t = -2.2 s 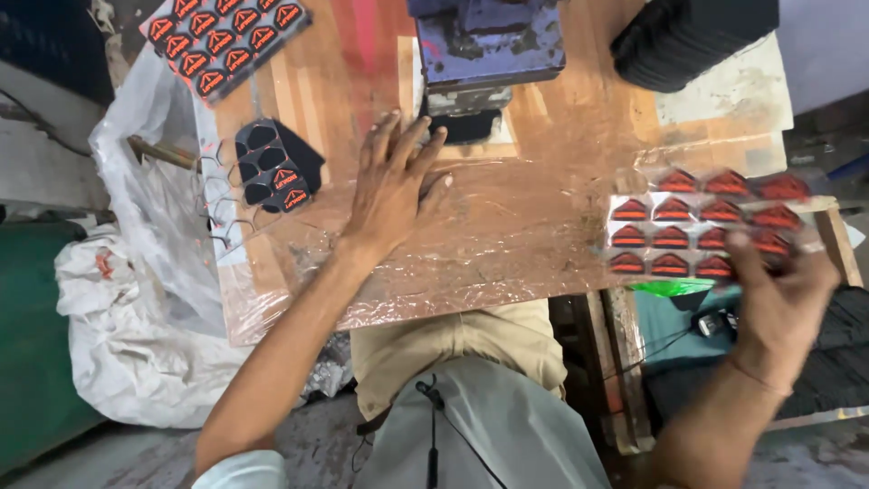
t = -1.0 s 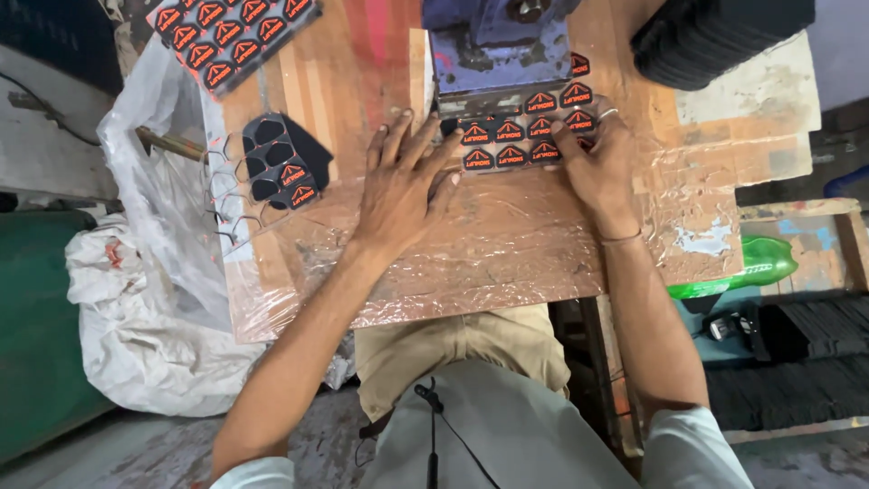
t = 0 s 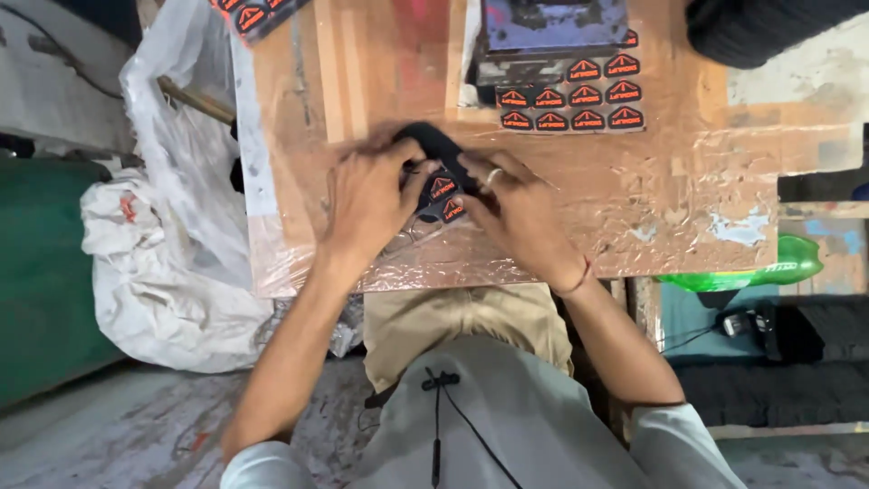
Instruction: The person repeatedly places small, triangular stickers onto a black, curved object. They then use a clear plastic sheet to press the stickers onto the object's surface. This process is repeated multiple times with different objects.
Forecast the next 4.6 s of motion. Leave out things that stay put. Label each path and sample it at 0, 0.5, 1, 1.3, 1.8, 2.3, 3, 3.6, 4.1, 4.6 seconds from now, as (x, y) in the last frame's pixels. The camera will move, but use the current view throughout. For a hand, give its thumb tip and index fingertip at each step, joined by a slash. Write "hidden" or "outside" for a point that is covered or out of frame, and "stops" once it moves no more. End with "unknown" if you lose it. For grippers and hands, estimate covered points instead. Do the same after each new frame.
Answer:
clear sheet full of orange-black stickers: (573, 92) (573, 92) (573, 92) (573, 92) (565, 82) (417, 171) (325, 156) stops
nearly empty clear sticker sheet: (414, 198) (427, 271) (633, 203) (637, 185) (689, 178) (689, 178) (689, 178) (702, 198) (460, 114) (461, 53)
black curved fabric piece: (434, 170) (433, 169) (339, 153) hidden hidden hidden hidden hidden hidden hidden
black curved fabric piece: (500, 92) (500, 92) (500, 92) (500, 92) (424, 115) (354, 136) (265, 119) stops
left hand: (431, 165)/(418, 159) (427, 148)/(424, 162) (384, 190)/(388, 164) (330, 129)/(289, 82) (511, 79)/(493, 4) (365, 177)/(349, 131) (496, 145)/(490, 83) (494, 149)/(491, 90) (492, 150)/(491, 100) (499, 146)/(499, 92)
right hand: (462, 201)/(463, 160) (464, 288)/(457, 274) (699, 176)/(695, 171) (719, 173)/(711, 159) (815, 85)/outside unknown

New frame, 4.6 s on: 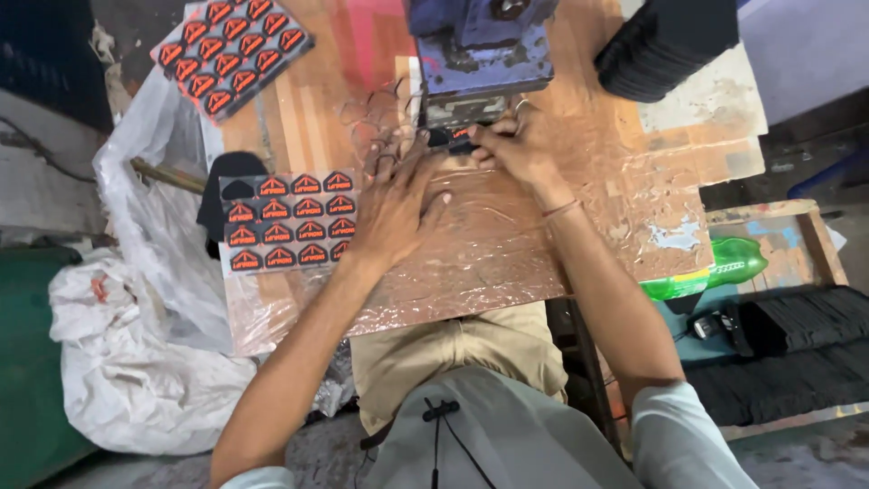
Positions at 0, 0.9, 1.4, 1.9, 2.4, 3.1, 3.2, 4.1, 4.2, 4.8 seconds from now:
clear sheet full of orange-black stickers: (291, 221) (291, 221) (291, 221) (291, 221) (291, 221) (436, 249) (450, 229) (614, 195) (615, 192) (635, 191)
nearly empty clear sticker sheet: (405, 120) (390, 118) (390, 118) (390, 118) (390, 118) (390, 118) (390, 118) (390, 118) (389, 117) (385, 110)
black curved fabric piece: (231, 194) (231, 194) (231, 194) (231, 194) (231, 194) (371, 223) (386, 206) hidden hidden hidden
left hand: (449, 194)/(442, 148) (452, 194)/(435, 140) (449, 197)/(437, 141) (449, 198)/(439, 143) (439, 209)/(434, 156) (393, 246)/(368, 205) (403, 228)/(378, 186) (230, 213)/(145, 182) (329, 198)/(283, 153) (430, 162)/(447, 141)
right hand: (475, 127)/(484, 116) (480, 173)/(486, 152) (467, 181)/(476, 139) (469, 181)/(476, 138) (478, 190)/(483, 149) (458, 244)/(459, 208) (467, 229)/(466, 216) (649, 186)/(658, 184) (649, 179)/(659, 174) (696, 71)/(740, 20)

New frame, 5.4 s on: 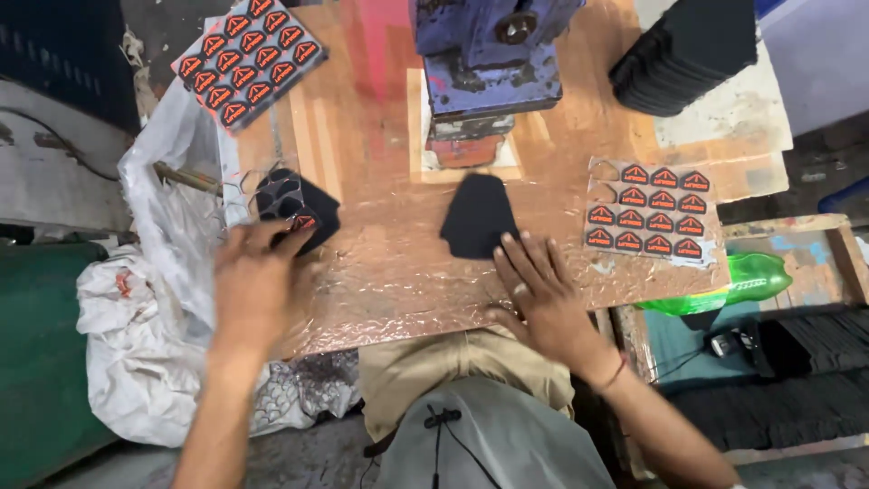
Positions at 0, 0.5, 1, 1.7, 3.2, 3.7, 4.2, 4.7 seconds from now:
clear sheet full of orange-black stickers: (648, 211) (648, 211) (675, 217) (510, 145) (518, 126) stops
nearly empty clear sticker sheet: (267, 204) (271, 215) (271, 215) (271, 215) hidden hidden hidden (369, 384)
black curved fabric piece: (299, 211) (301, 211) (301, 211) (301, 211) (328, 224) (357, 233) (387, 241) (218, 214)
black curved fabric piece: (479, 216) (466, 148) stops
left hand: (321, 258)/(318, 222) (456, 203)/(443, 153) (454, 201)/(451, 160) (448, 198)/(444, 155) (340, 185)/(336, 159) unknown
right hand: (498, 298)/(499, 245) (483, 207)/(488, 157) (686, 229)/(732, 213) (544, 125)/(543, 113) (597, 202)/(593, 182) (396, 238)/(388, 230) (426, 387)/(421, 373) (469, 333)/(459, 327)

